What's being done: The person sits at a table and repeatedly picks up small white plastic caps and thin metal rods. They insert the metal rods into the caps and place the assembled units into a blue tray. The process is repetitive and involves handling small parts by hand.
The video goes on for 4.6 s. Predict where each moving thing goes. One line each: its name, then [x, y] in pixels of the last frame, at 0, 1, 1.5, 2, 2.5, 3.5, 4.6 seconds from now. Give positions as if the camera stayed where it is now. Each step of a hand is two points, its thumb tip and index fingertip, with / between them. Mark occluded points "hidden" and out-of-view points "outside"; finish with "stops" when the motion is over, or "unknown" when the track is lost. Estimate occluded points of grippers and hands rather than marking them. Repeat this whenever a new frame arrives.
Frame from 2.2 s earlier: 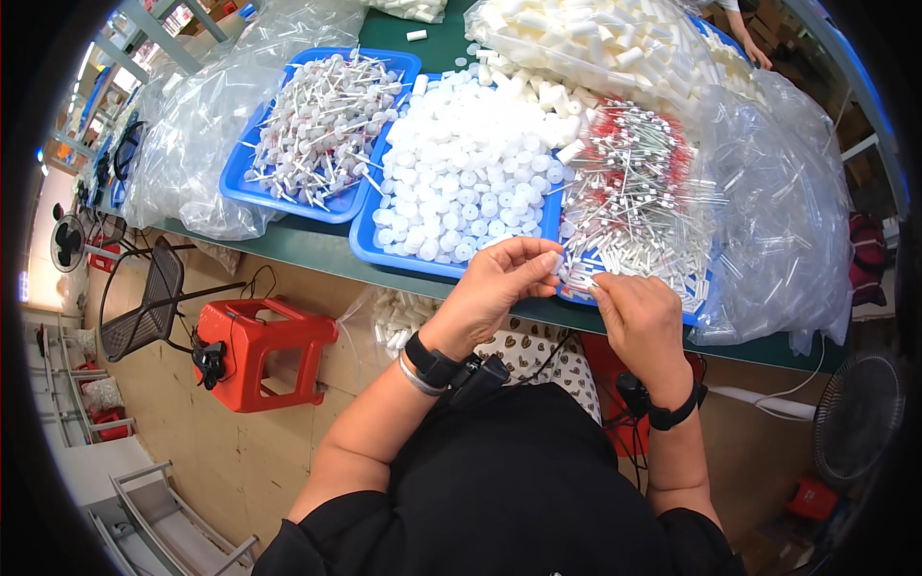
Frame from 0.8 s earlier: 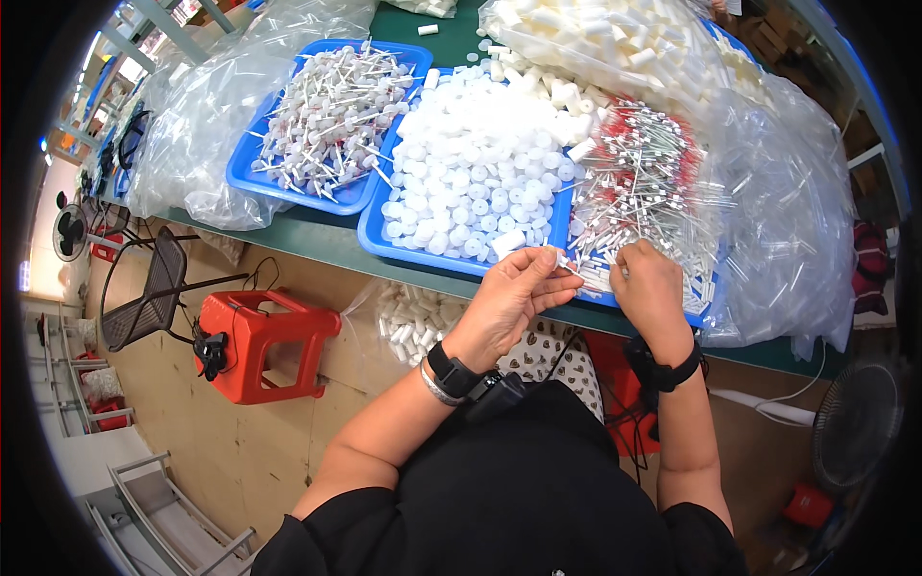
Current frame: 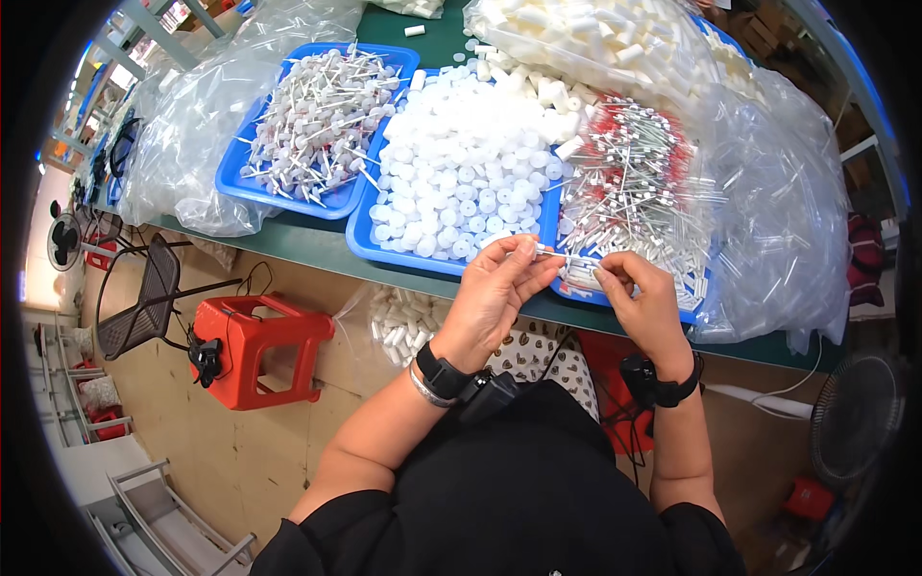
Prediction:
small white plastic cap: [536, 249] [553, 268] hidden hidden hidden hidden hidden
thin metal rod: [565, 256] [561, 279] hidden hidden hidden hidden hidden
small white plastic cap: hidden hidden hidden hidden hidden [556, 264] [573, 273]
left hand: [526, 242]/[536, 243] [542, 261]/[552, 263] [324, 81]/[288, 77] [486, 231]/[498, 218] [486, 225]/[490, 214] [539, 254]/[565, 263] [563, 275]/[579, 272]
right hand: [602, 274]/[607, 268] [570, 282]/[579, 276] [626, 255]/[628, 242] [594, 262]/[581, 254] [630, 248]/[628, 228] [601, 284]/[609, 284] [582, 287]/[577, 294]

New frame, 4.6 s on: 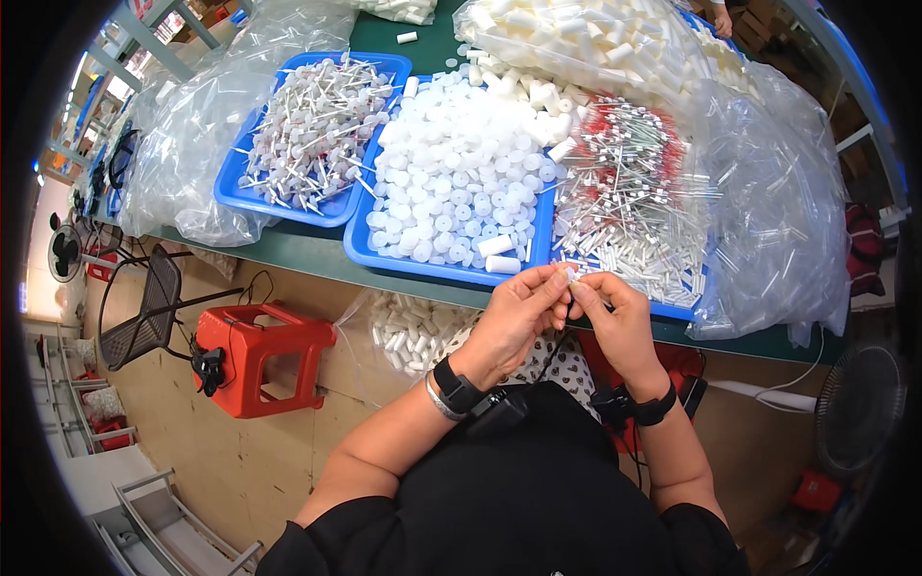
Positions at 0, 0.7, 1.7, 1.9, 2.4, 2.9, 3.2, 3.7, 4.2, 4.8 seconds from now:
small white plastic cap: [569, 274] [550, 263] [561, 266] [565, 270] hidden hidden hidden hidden hidden hidden
thin metal rod: hidden hidden hidden hidden hidden hidden hidden [633, 245] [628, 253] [592, 270]
left hand: [560, 276]/[576, 272] [540, 259]/[557, 257] [552, 269]/[566, 254] [554, 278]/[566, 264] [369, 128]/[371, 115] [471, 232]/[479, 221] [497, 223]/[499, 218] [551, 261]/[569, 263] [551, 263]/[569, 263] [561, 254]/[575, 258]
right hand: [579, 287]/[574, 294] [606, 259]/[610, 257] [591, 280]/[591, 283] [587, 275]/[576, 293] [575, 249]/[576, 237] [583, 253]/[581, 248] [592, 262]/[588, 259] [628, 250]/[624, 241] [617, 260]/[615, 249] [596, 274]/[594, 268]

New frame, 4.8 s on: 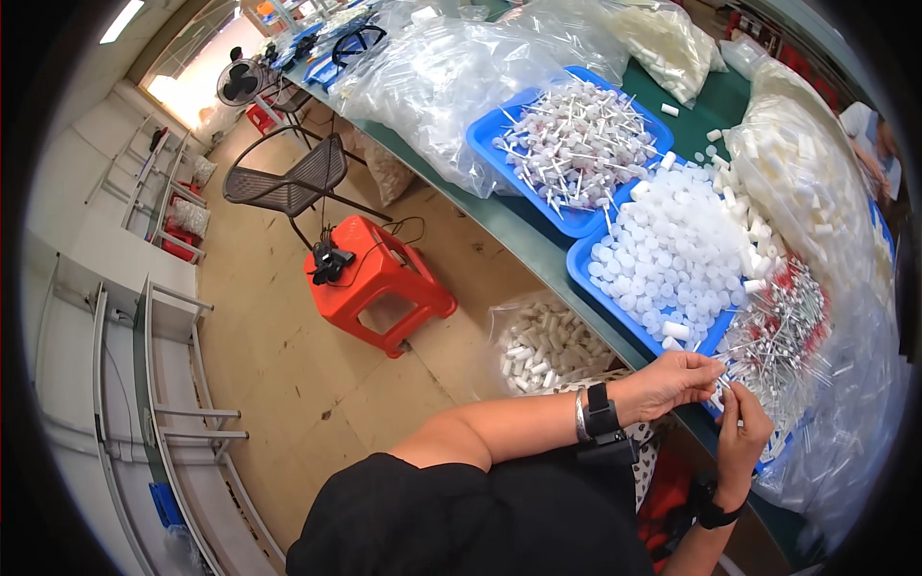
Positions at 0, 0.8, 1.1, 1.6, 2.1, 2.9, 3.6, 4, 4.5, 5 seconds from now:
small white plastic cap: [719, 374] [711, 387] [701, 363] [696, 349] [699, 347] [717, 375] hidden hidden hidden hidden
thin metal rod: [728, 389] [713, 393] [704, 384] [703, 366] [707, 363] [720, 386] hidden hidden hidden hidden
left hand: [717, 364]/[721, 373] [706, 376]/[713, 384] [697, 355]/[705, 359] [694, 339]/[704, 343] [698, 338]/[704, 339] [716, 374]/[725, 362] [634, 167]/[616, 133] [661, 305]/[679, 298] [673, 294]/[681, 286] [700, 346]/[709, 353]
right hand: [728, 394]/[729, 388] [711, 399]/[707, 399] [716, 400]/[718, 390] [731, 394]/[736, 403] [731, 394]/[737, 389] [723, 394]/[729, 388] [794, 398]/[795, 388] [762, 399]/[763, 389] [749, 388]/[755, 371] [721, 396]/[728, 393]

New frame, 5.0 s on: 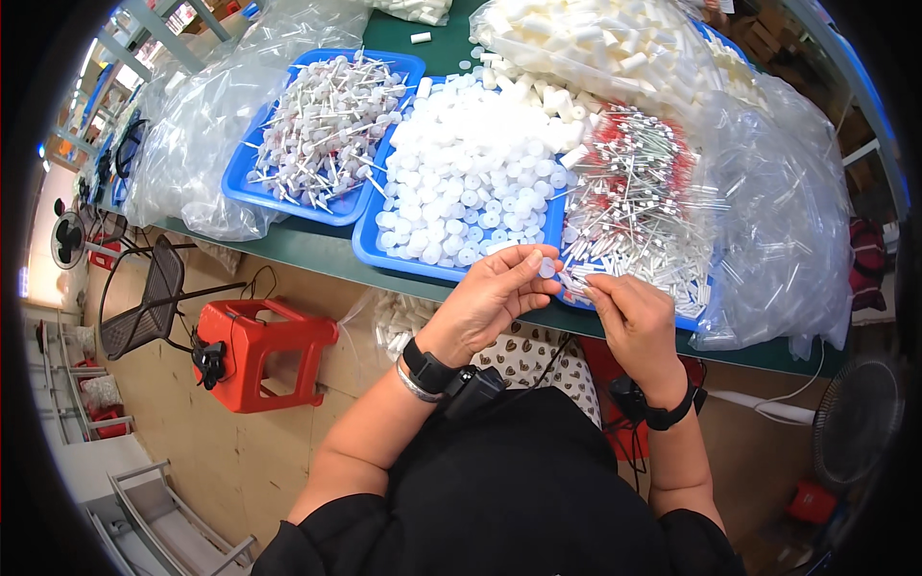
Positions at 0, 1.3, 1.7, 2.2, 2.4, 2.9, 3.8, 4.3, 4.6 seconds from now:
small white plastic cap: [546, 266] [574, 282] [560, 267] [547, 260] [544, 256] [547, 252] [559, 269] [556, 266] hidden
thin metal rod: [575, 279] [583, 289] [577, 277] [565, 270] [562, 268] [564, 261] [572, 281] [569, 288] hidden
left hand: [535, 255]/[555, 253] [561, 281]/[580, 278] [546, 265]/[564, 261] [533, 253]/[550, 250] [530, 250]/[546, 248] [537, 247]/[549, 243] [548, 268]/[559, 256] [545, 264]/[555, 257] [315, 100]/[297, 103]
right hand: [592, 292]/[598, 284] [592, 295]/[595, 288] [606, 283]/[604, 271] [613, 282]/[618, 281] [614, 276]/[616, 274] [613, 291]/[616, 285] [583, 293]/[589, 297] [578, 294]/[582, 286] [661, 262]/[646, 244]

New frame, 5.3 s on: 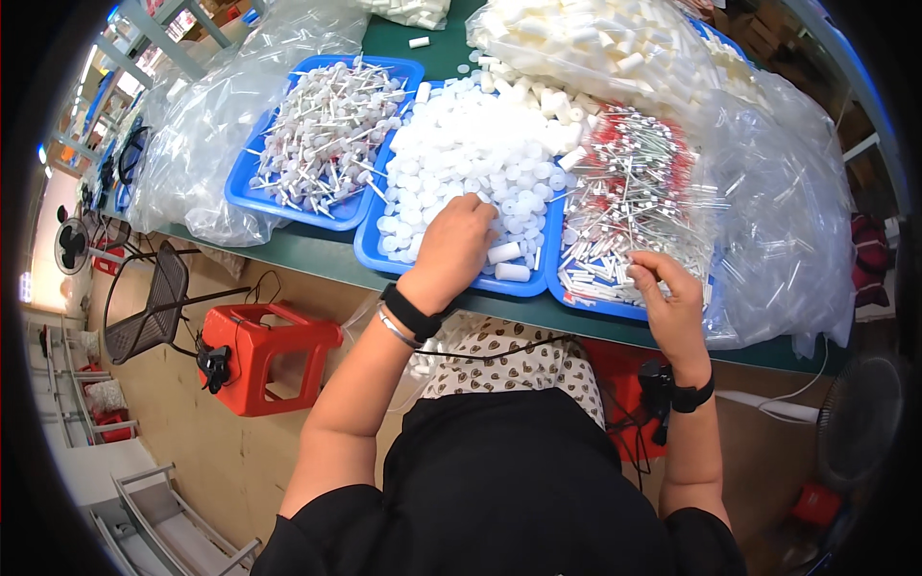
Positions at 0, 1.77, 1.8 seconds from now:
thin metal rod: [631, 239] [576, 296] [576, 297]
left hand: [489, 232]/[494, 212] [552, 279]/[567, 275] [554, 280]/[569, 276]
right hand: [634, 272]/[634, 261] [602, 310]/[595, 300] [600, 310]/[594, 300]

